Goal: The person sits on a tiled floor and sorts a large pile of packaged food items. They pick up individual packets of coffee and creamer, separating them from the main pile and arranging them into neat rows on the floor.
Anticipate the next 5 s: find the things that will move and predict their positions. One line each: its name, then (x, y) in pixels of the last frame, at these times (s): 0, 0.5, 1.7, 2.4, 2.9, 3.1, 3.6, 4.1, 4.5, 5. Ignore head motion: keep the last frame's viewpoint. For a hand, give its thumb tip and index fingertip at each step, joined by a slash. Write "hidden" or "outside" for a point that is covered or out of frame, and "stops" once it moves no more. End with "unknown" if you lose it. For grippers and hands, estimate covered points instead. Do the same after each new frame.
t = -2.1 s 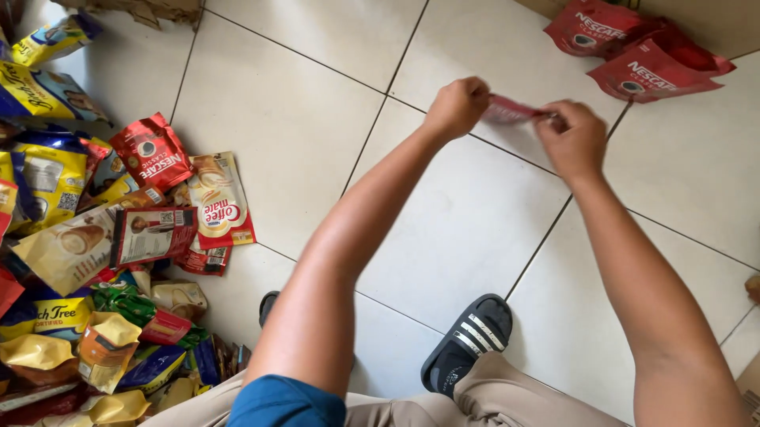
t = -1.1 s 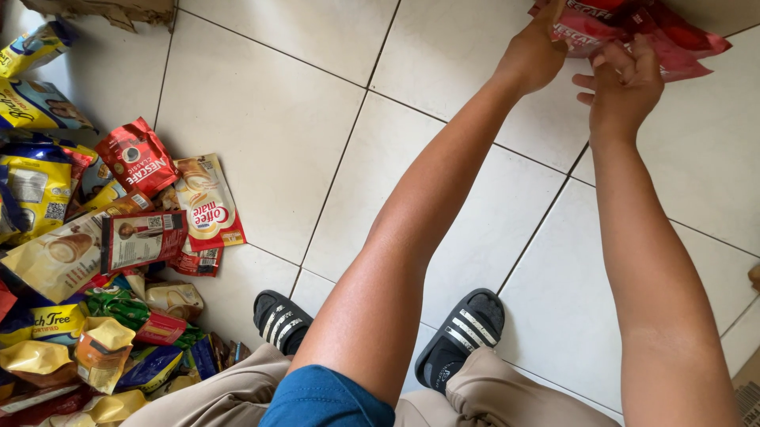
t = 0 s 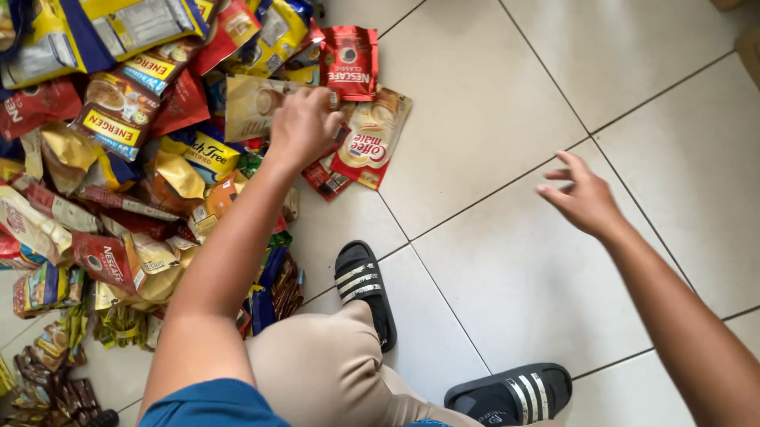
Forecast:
red Nescafe Classic packet: (325, 128) (318, 134) (453, 167) (562, 185) (725, 200) outside outside outside outside outside
left hand: (342, 121)/(334, 100) (301, 127)/(293, 121) (452, 167)/(447, 163) (538, 172)/(543, 178) (711, 174)/(710, 180) (758, 174)/(755, 180) outside outside (585, 185)/(575, 179) (340, 239)/(339, 236)
right hand: (540, 190)/(561, 152) (366, 167)/(376, 127) (460, 174)/(460, 167) (586, 195)/(576, 182) (752, 214)/(755, 205) outside outside outside (717, 231)/(719, 231) (417, 229)/(415, 227)

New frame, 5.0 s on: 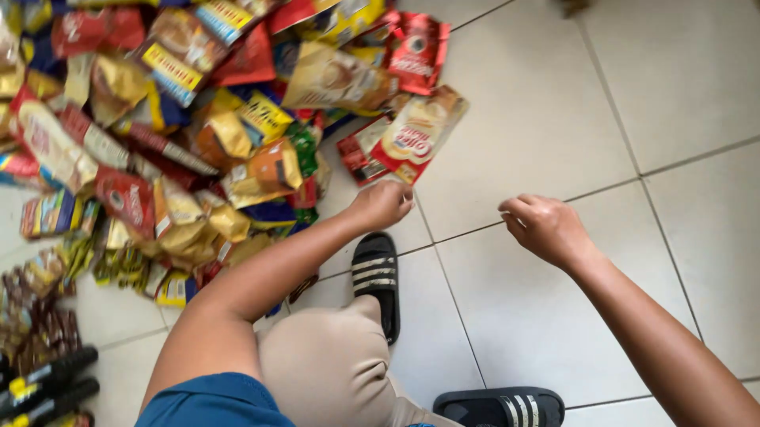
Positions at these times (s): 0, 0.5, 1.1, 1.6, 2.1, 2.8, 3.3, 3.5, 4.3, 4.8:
red Nescafe Classic packet: (362, 151) (352, 154) (362, 162) (395, 176) (394, 184) (484, 154) (561, 188) (613, 198) (698, 223) outside
left hand: (411, 207)/(408, 204) (347, 177)/(333, 154) (353, 166)/(342, 150) (385, 185)/(380, 167) (383, 188)/(376, 184) (444, 154)/(452, 152) (517, 178)/(520, 175) (572, 185)/(575, 184) (701, 204)/(694, 200) outside
right hand: (507, 217)/(506, 213) (354, 190)/(347, 171) (359, 182)/(361, 157) (393, 171)/(394, 170) (405, 193)/(407, 187) (490, 172)/(489, 166) (586, 211)/(580, 203) (647, 229)/(640, 218) (741, 252)/(737, 245) outside

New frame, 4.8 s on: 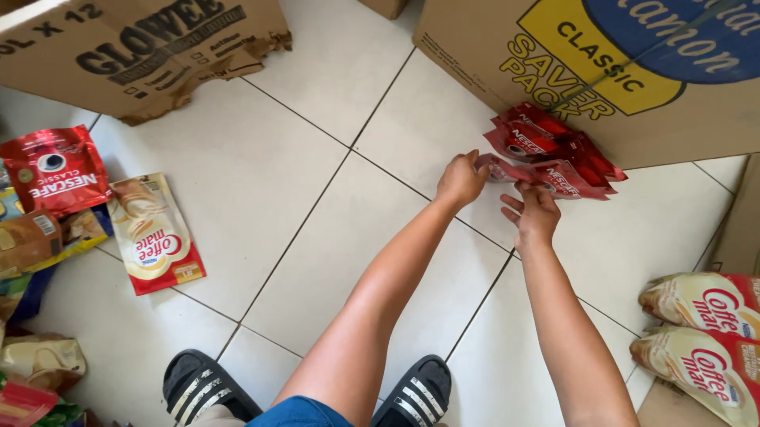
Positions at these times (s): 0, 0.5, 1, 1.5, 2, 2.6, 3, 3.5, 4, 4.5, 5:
red Nescafe Classic packet: (506, 171) (515, 154) (524, 158) (503, 177) stops
red Nescafe Classic packet: (55, 171) (55, 171) (55, 171) (55, 171) (76, 175) (123, 177) (125, 169) (187, 167) (223, 216) (118, 269) (115, 278)
left hand: (490, 166)/(480, 157) (501, 148)/(489, 133) (502, 150)/(475, 124) (245, 217)/(234, 204) (42, 189)/(34, 179) (83, 160)/(63, 148) (70, 147)/(57, 138) (148, 157)/(141, 148) (211, 242)/(208, 226) outside outside
right hand: (526, 185)/(523, 186) (529, 170)/(525, 171) (530, 174)/(536, 171) (438, 228)/(437, 226) (130, 233)/(143, 215) (81, 232)/(92, 206) (87, 224)/(96, 197) (148, 190)/(154, 159) (163, 231)/(150, 195) (74, 282)/(56, 256) (65, 287)/(42, 268)

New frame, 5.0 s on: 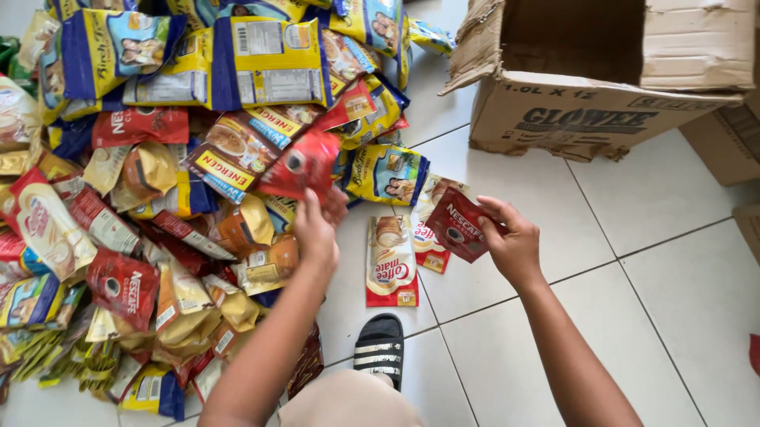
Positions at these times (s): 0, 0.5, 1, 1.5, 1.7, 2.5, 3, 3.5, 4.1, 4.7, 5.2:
red Nescafe Classic packet: (461, 224) (562, 287) (705, 335) outside outside outside outside outside outside outside hidden
red Nescafe Classic packet: (302, 166) (499, 255) (688, 293) outside outside outside outside outside outside outside outside
left hand: (308, 193)/(324, 191) (467, 274)/(459, 280) (642, 280)/(642, 275) outside outside outside outside/(748, 352) outside outside outside outside
right hand: (483, 216)/(483, 197) (587, 275)/(576, 256) outside outside outside outside outside outside outside outside unknown

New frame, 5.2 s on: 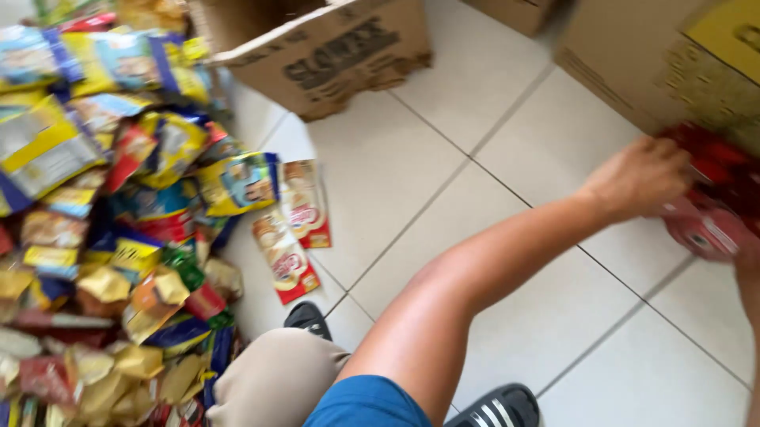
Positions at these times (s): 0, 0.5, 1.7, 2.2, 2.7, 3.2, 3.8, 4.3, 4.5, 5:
red Nescafe Classic packet: (705, 228) hidden hidden hidden hidden (662, 151) stops
large Coffee mate pouch: hidden (58, 422) outside outside (106, 378) (161, 287) (451, 295) (654, 378) (739, 415) outside
left hand: (678, 202)/(669, 184) (432, 244)/(421, 231) outside outside (77, 421)/(83, 411) (144, 317)/(130, 315) (419, 344)/(420, 339) (607, 331)/(667, 336) (699, 357)/(714, 362) outside

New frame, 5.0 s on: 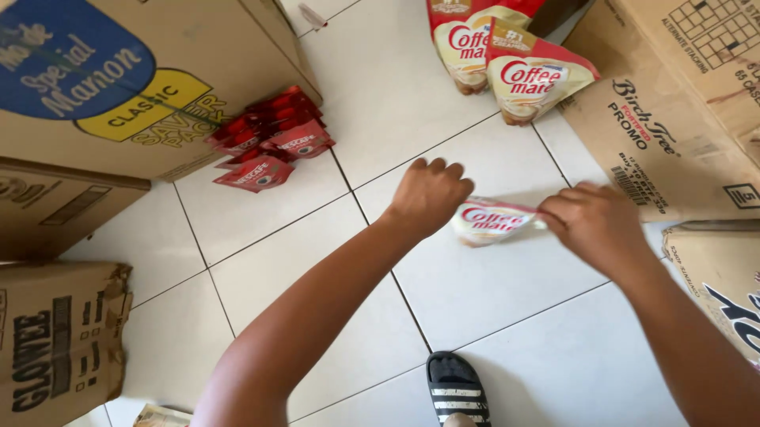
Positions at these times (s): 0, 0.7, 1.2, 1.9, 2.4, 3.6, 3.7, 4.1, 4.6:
large Coffee mate pouch: (493, 221) (558, 138) (564, 178) hidden hidden hidden hidden hidden hidden
left hand: (453, 192)/(455, 193) (526, 103)/(526, 103) (408, 263)/(399, 249) outside outside outside outside outside outside
right hand: (538, 215)/(545, 212) (618, 137)/(625, 132) (520, 247)/(525, 215) outside outside outside outside outside outside

